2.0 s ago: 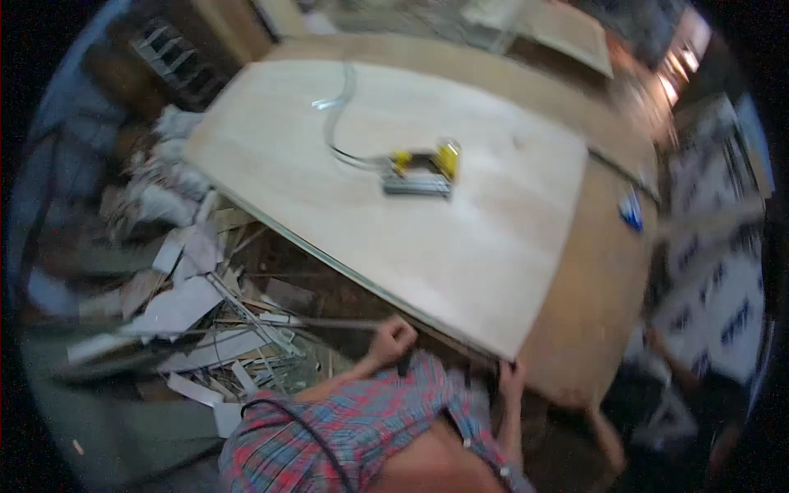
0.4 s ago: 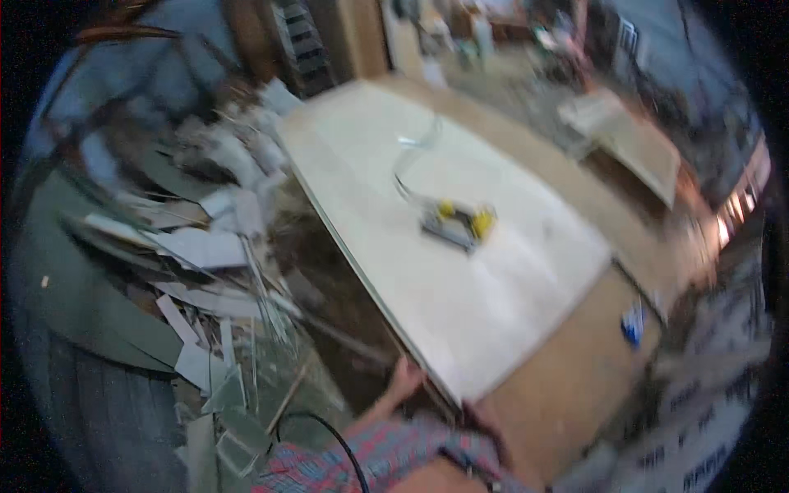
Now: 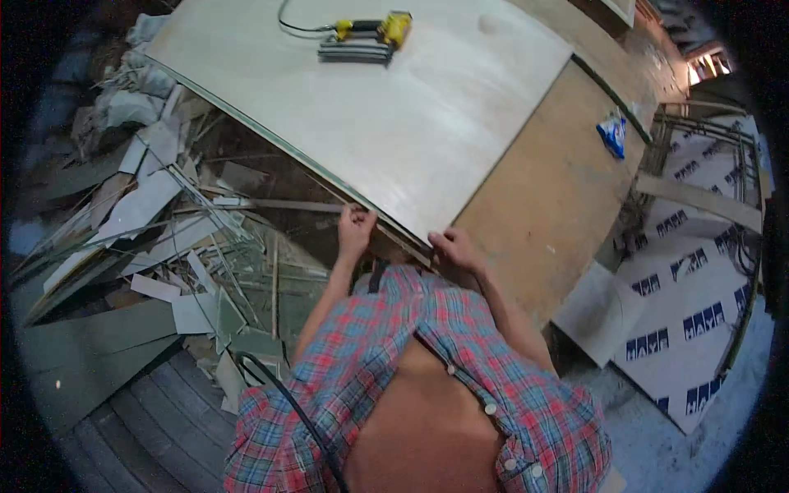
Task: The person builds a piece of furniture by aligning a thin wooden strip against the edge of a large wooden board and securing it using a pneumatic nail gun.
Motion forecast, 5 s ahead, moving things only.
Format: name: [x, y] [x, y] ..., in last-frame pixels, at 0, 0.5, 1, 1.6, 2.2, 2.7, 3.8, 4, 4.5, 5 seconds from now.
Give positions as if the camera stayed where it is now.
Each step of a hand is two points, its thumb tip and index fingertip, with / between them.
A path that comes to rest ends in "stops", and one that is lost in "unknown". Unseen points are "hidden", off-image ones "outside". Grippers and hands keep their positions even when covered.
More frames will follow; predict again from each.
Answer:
thin wooden strip: [296, 163] [311, 162] [310, 155] [300, 150] [309, 151] [309, 145] [306, 146] [309, 140] [297, 150] [295, 154]
large pale plywood sheet: [376, 80] [376, 80] [376, 80] [376, 80] [376, 80] [376, 80] [376, 80] [376, 80] [356, 76] [378, 89]
left hand: [375, 209]/[364, 204] [380, 204]/[368, 199] [385, 200]/[367, 189] [375, 204]/[363, 199] [378, 208]/[377, 211] [393, 203]/[380, 203] [388, 203]/[373, 198] [396, 206]/[380, 189] [377, 206]/[361, 194] [377, 195]/[357, 186]
right hand: [430, 231]/[435, 248] [442, 223]/[447, 239] [452, 212]/[456, 228] [455, 210]/[460, 226] [460, 206]/[462, 217] [468, 204]/[467, 209] [464, 209]/[465, 219] [468, 211]/[471, 223] [459, 219]/[466, 233] [440, 221]/[443, 232]

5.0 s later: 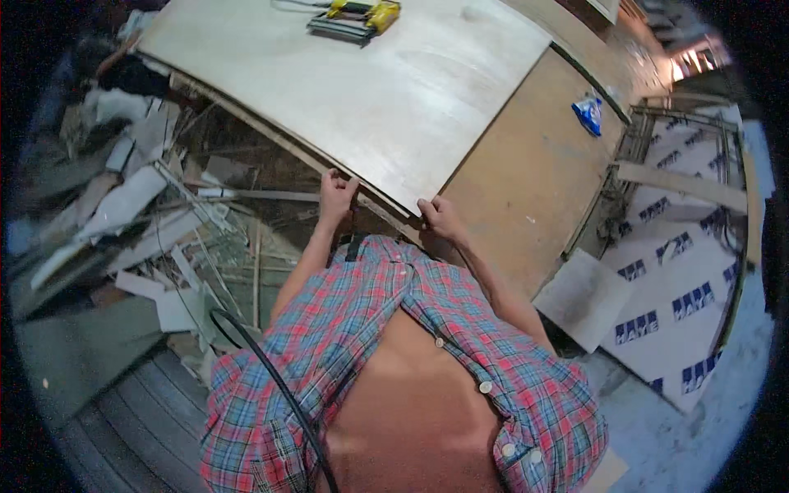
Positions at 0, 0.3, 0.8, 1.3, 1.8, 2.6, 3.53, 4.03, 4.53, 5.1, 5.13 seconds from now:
thin wooden strip: [276, 136] [274, 135] [278, 119] [354, 166] [350, 165] [350, 168] [358, 174] [348, 170] [228, 106] stops
large pale plywood sheet: [357, 68] [352, 58] [374, 64] [382, 63] [377, 55] [383, 51] [386, 53] [386, 59] [315, 42] stops
left hand: [357, 174]/[337, 166] [354, 186]/[336, 172] [406, 211]/[443, 199] [414, 196]/[440, 195] [406, 194]/[433, 191] [405, 202]/[433, 195] [399, 207]/[423, 197] [403, 209]/[419, 200] [420, 224]/[426, 214] [425, 218]/[428, 210] [425, 218]/[428, 209]
right hand: [420, 197]/[424, 209] [415, 204]/[414, 210] [408, 215]/[418, 210] [416, 206]/[423, 206] [421, 204]/[424, 203] [414, 205]/[419, 201] [409, 213]/[413, 204] [411, 216]/[414, 216] [416, 222]/[420, 216] [423, 215]/[425, 216] [423, 215]/[425, 216]

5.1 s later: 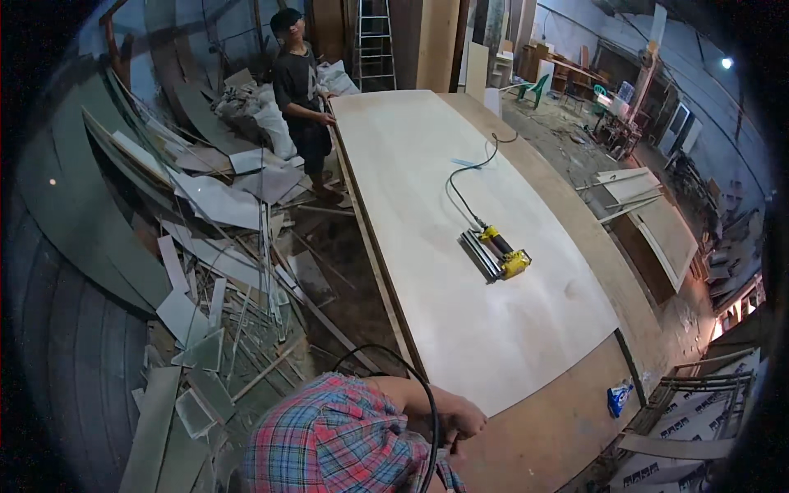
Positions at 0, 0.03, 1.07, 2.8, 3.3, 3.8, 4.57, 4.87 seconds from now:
thin wooden strip: [372, 246] [368, 246] [367, 257] [429, 390] stops
right hand: [453, 433]/[452, 433] [453, 433]/[452, 433] [447, 433]/[455, 426] [495, 432]/[500, 431] [493, 447]/[504, 446] [506, 448]/[515, 450] [494, 444]/[506, 443] [499, 447]/[508, 443]

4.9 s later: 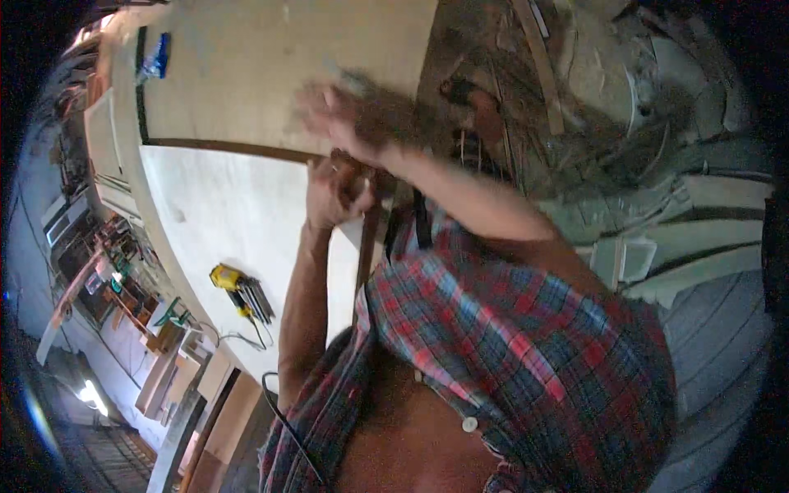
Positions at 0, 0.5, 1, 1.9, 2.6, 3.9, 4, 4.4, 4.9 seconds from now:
thin wooden strip: [369, 250] [366, 274] [366, 296] [364, 298] [365, 301] [355, 323] [356, 318] [351, 350] [364, 331]
left hand: [370, 180]/[364, 156] [375, 187]/[364, 163] [373, 199]/[353, 178] [371, 197]/[348, 189] [377, 203]/[355, 189] [360, 186]/[345, 179] [376, 186]/[359, 179] [382, 175]/[359, 168] [385, 139]/[356, 133]
right hand: [310, 103]/[301, 87] [383, 173]/[378, 166] [382, 186]/[378, 180] [380, 176]/[387, 171] [379, 182]/[382, 172] [377, 185]/[384, 174] [378, 177]/[383, 169] [341, 148]/[341, 136] [225, 266]/[226, 275]

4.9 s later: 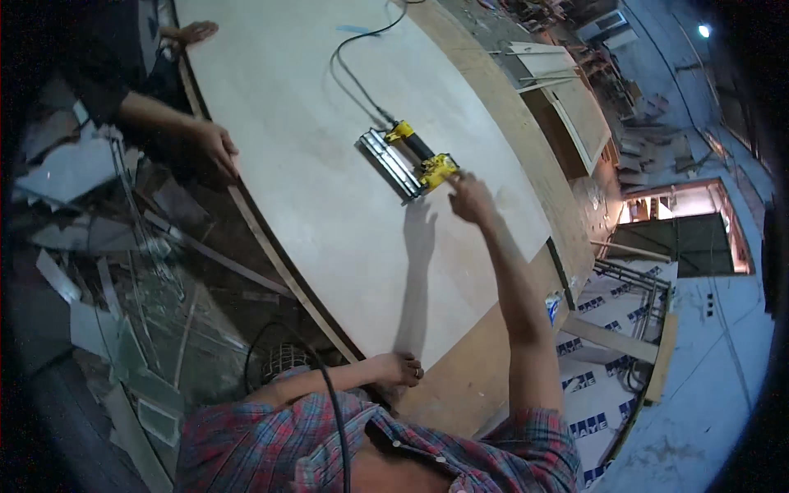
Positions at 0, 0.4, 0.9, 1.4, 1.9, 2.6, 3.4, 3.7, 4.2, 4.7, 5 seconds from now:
yellow pneumatic nail gun: [408, 161] [412, 154] [423, 226] [427, 260] [422, 277] [436, 382] [424, 381] [416, 386] [413, 391] [415, 383] [416, 380]
thin wooden strip: [269, 237] [366, 355] stops
left hand: [398, 387]/[413, 379] [400, 391]/[411, 379] [370, 371]/[363, 352] [380, 369]/[373, 349] [401, 378]/[390, 356] [377, 337]/[349, 308] [375, 344]/[344, 306] [376, 356]/[367, 345] [358, 312]/[338, 289] [358, 314]/[333, 291] [360, 311]/[340, 293]
right hand: [452, 192]/[446, 172] [433, 156]/[437, 150] [434, 238]/[445, 233] [452, 249]/[424, 232] [444, 269]/[424, 249] [449, 380]/[443, 364] [439, 365]/[437, 357] [428, 365]/[426, 356] [416, 370]/[420, 359] [421, 364]/[417, 356] [417, 362]/[414, 353]

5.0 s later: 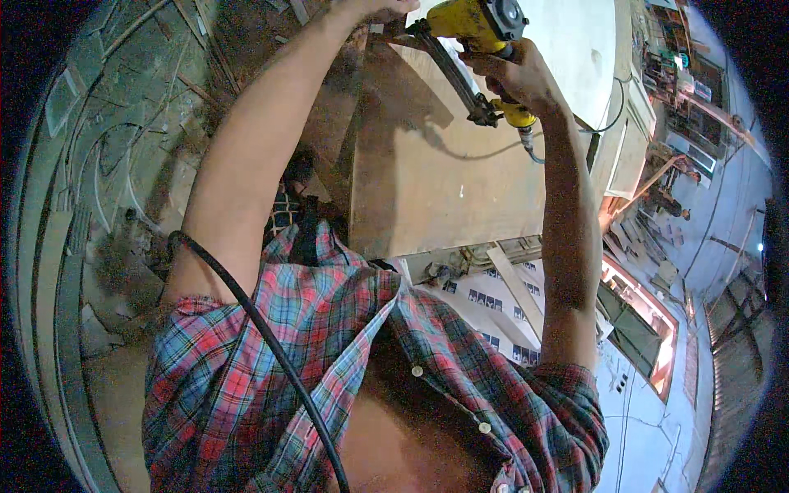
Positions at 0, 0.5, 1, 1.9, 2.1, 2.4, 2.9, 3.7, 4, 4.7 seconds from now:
yellow pneumatic nail gun: [475, 47] [463, 42] [463, 43] [475, 51] [471, 47] [473, 45] [509, 108] [508, 14] outside [532, 25]
left hand: [412, 7]/outside outside [411, 0]/outside [413, 11]/outside [409, 3]/outside [413, 4]/outside [385, 32]/[391, 4] outside outside outside
right hand: [469, 56]/[465, 53] [460, 53]/[468, 58] [461, 59]/[461, 55] [474, 64]/[473, 61] [471, 59]/[468, 55] [475, 57]/[472, 54] [507, 121]/[509, 110] [504, 26]/[508, 27] [490, 4]/[494, 6] [520, 32]/[522, 26]

